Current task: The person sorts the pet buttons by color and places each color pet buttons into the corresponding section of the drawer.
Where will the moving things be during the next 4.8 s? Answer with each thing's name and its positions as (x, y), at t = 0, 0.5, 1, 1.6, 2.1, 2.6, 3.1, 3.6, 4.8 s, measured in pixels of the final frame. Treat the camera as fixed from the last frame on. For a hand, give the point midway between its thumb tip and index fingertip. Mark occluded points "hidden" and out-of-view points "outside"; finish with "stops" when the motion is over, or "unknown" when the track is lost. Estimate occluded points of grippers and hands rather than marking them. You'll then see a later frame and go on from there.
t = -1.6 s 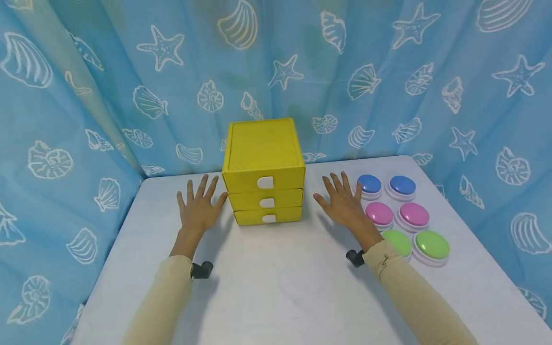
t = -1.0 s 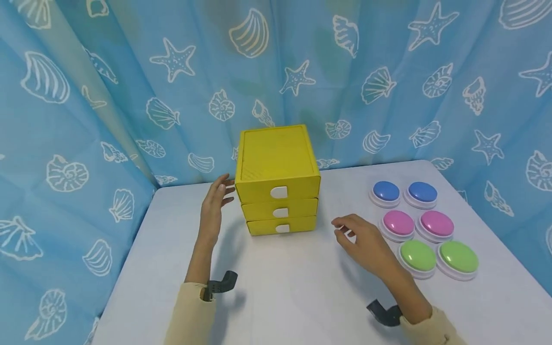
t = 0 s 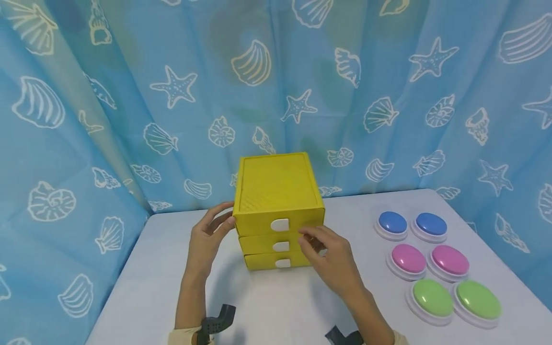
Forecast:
yellow drawer with white handle: (279, 222) (279, 220) (280, 225) (280, 232) (281, 233) (282, 237) (282, 238) stops
right hand: (302, 234) (290, 231) (294, 236) (296, 250) (298, 258) (299, 269) (301, 273) (302, 282) (419, 279)

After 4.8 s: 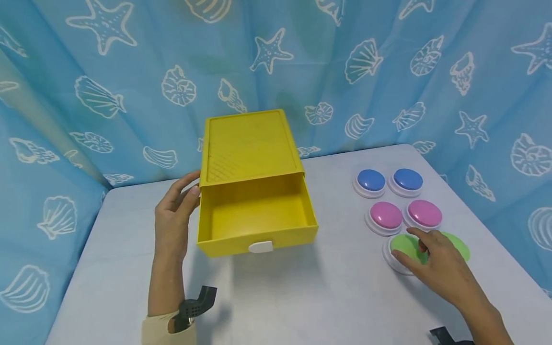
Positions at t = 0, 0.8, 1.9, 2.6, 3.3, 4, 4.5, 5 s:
green pet button: (405, 251) (405, 254) (403, 225) (391, 213) (374, 200) (344, 191) (311, 186) (281, 191)
right hand: (397, 239) (407, 250) (406, 223) (394, 215) (377, 202) (347, 194) (315, 190) (283, 193)

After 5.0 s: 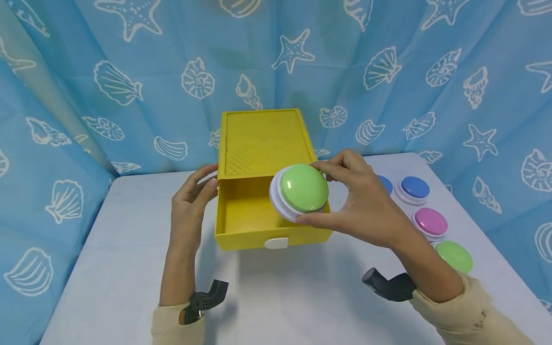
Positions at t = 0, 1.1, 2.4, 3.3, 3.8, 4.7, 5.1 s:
green pet button: (301, 191) (249, 217) stops
green pet button: (453, 259) (453, 259) (450, 255) (439, 241) (424, 230) (400, 218) (390, 212)
right hand: (307, 193) (329, 206) (446, 251) (438, 241) (424, 230) (400, 220) (389, 215)

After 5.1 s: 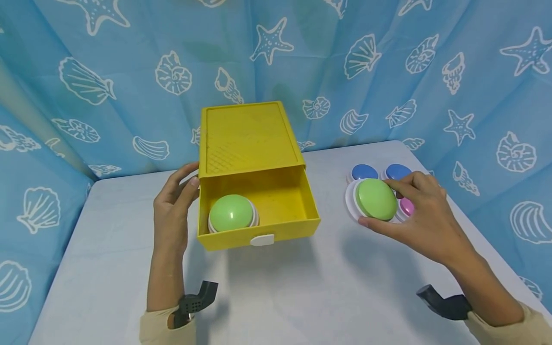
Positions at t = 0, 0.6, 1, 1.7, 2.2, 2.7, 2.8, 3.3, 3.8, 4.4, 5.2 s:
green pet button: (373, 200) (352, 193) (334, 187) (289, 186) (280, 192) stops
right hand: (373, 203) (354, 197) (337, 191) (296, 190) (298, 204) (283, 236) (280, 241) (275, 237) (274, 233) (273, 222) (272, 214)

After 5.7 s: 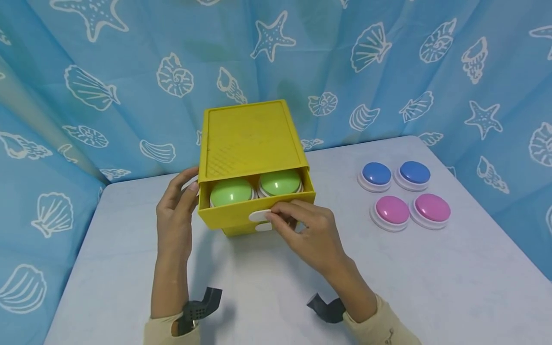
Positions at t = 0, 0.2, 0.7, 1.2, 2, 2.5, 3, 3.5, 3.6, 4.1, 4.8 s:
yellow drawer with white handle: (257, 205) (257, 205) (256, 203) (256, 200) (256, 198) (256, 196) (255, 195) (255, 194) (255, 194) (256, 187) (256, 186)
right hand: (273, 216) (273, 215) (273, 211) (272, 208) (272, 203) (272, 200) (272, 198) (270, 196) (271, 195) (275, 199) (272, 215)

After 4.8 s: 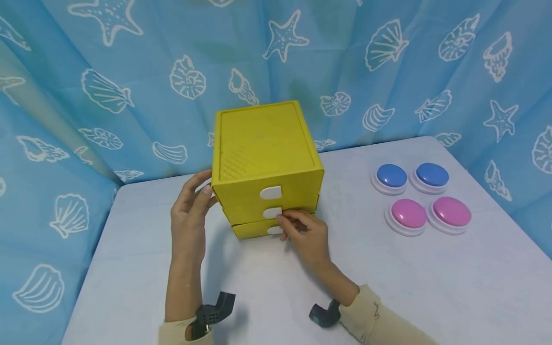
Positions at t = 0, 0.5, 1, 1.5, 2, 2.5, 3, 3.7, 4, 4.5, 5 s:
yellow drawer with white handle: (269, 212) (271, 212) (274, 218) (275, 220) (276, 223) (277, 227) (278, 233) (280, 240) (281, 241) stops
right hand: (284, 218) (287, 220) (289, 229) (292, 238) (293, 246) (296, 256) (297, 264) (300, 277) (302, 281) (305, 286) (307, 288)

